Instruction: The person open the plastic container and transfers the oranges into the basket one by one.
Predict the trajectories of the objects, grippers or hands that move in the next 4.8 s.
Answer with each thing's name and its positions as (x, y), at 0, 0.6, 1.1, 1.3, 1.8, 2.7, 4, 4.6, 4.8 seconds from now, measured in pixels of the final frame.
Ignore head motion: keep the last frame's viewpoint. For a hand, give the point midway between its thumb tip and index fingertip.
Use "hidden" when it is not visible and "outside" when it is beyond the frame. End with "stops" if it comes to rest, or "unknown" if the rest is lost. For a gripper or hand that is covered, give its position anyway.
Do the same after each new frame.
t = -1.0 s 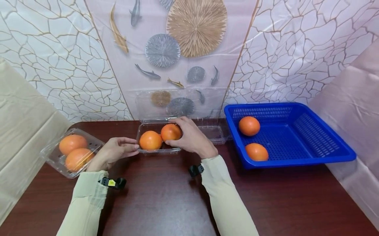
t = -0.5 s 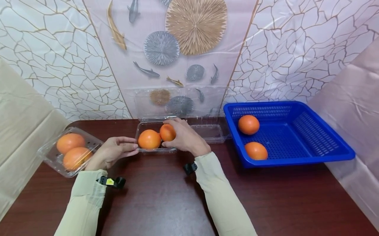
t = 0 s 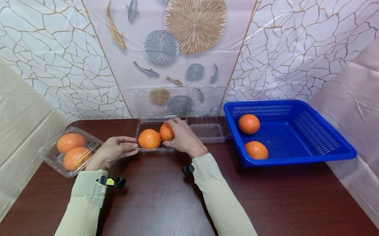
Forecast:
orange: (169, 132) (168, 132) (169, 132) (169, 132) (169, 131) (171, 126) (177, 122) (182, 119) (184, 119)
right hand: (168, 133) (168, 133) (168, 132) (168, 132) (168, 130) (171, 126) (177, 122) (182, 119) (184, 118)

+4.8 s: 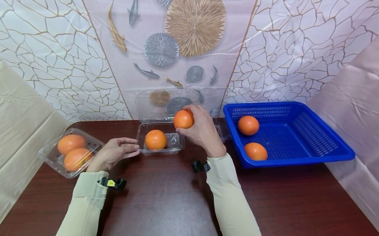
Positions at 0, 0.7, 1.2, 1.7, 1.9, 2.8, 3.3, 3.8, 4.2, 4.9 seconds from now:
orange: (184, 120) (191, 117) (197, 115) (202, 115) (204, 114) (219, 113) (227, 113) (234, 114) (239, 115) (248, 119)
right hand: (184, 119) (191, 116) (197, 114) (201, 113) (203, 113) (219, 112) (228, 111) (234, 110) (240, 110) (249, 112)

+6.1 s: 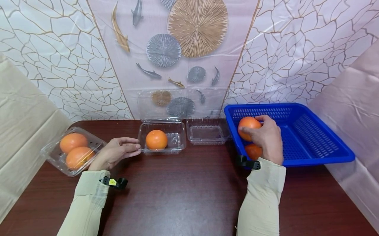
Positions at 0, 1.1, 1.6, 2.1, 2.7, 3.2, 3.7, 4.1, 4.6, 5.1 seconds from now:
right hand: (251, 123) (248, 118) (239, 117) (229, 117) (218, 115) (210, 116) (205, 116) (202, 117) (196, 119) (192, 120)

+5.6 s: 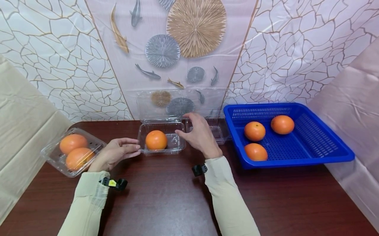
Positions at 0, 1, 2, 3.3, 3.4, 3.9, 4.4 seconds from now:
right hand: (183, 124) (165, 133) (159, 139) stops

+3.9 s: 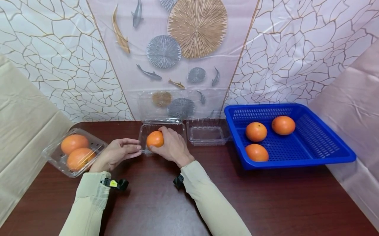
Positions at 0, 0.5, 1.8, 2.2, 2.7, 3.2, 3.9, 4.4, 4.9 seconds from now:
orange: (156, 140) (157, 138) (162, 132) (164, 130) (167, 127) (169, 124) (173, 123) (178, 122) (186, 119)
right hand: (160, 138) (160, 137) (164, 131) (166, 128) (169, 125) (171, 123) (175, 122) (181, 120) (188, 117)

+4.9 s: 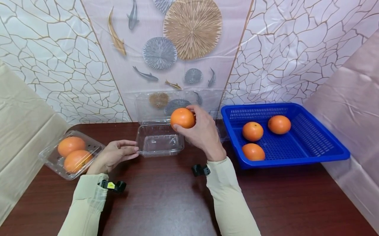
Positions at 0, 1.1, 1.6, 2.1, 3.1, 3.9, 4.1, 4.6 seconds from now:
orange: (182, 119) (195, 115) (202, 113) (209, 112) (224, 111) (236, 112) (239, 113) (244, 116)
right hand: (184, 117) (197, 112) (204, 110) (212, 108) (228, 106) (241, 107) (243, 107) (250, 110)

